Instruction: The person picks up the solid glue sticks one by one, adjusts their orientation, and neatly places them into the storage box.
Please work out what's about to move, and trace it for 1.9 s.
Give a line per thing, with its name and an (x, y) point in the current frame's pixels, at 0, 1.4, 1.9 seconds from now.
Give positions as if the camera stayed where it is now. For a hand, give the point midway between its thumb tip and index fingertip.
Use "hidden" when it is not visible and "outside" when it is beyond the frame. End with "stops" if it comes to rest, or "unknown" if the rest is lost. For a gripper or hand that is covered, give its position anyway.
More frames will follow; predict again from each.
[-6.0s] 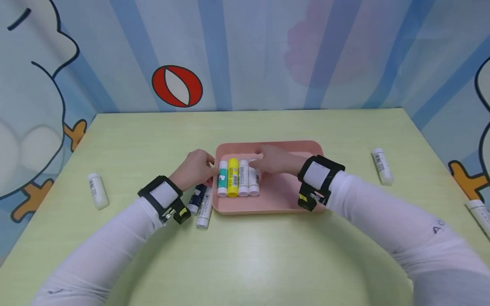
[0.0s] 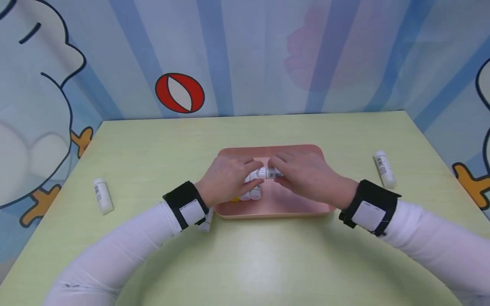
white glue stick: (273, 173) (271, 154) hidden
left hand: (259, 175) (257, 163) unknown
right hand: (272, 175) (274, 148) unknown

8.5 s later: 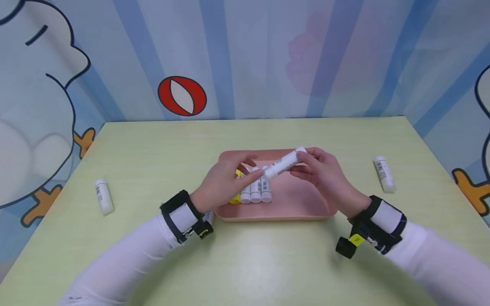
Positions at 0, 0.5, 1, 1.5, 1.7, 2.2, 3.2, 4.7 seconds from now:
white glue stick: (285, 162) (277, 161) (274, 173) (275, 184) (274, 184) (286, 177) (311, 177) (315, 171)
left hand: (260, 165) (263, 173) (261, 181) (257, 188) (257, 189) (240, 175) (223, 174) (223, 174)
right hand: (293, 153) (289, 153) (282, 164) (274, 186) (273, 187) (284, 180) (306, 179) (309, 181)

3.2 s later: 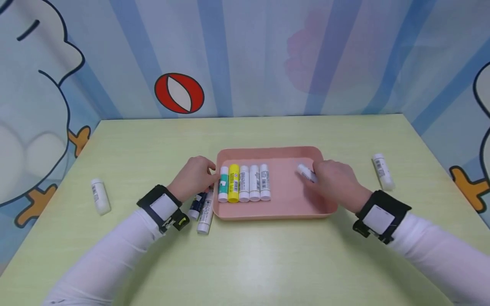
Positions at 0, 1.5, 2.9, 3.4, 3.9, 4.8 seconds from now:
white glue stick: (383, 172) (383, 172) (383, 172) (375, 166) (375, 160) (303, 165)
left hand: (221, 173) (221, 173) (222, 173) (222, 173) (223, 172) (249, 164)
right hand: (305, 178) (308, 179) (365, 161) (368, 174) (365, 167) (299, 170)

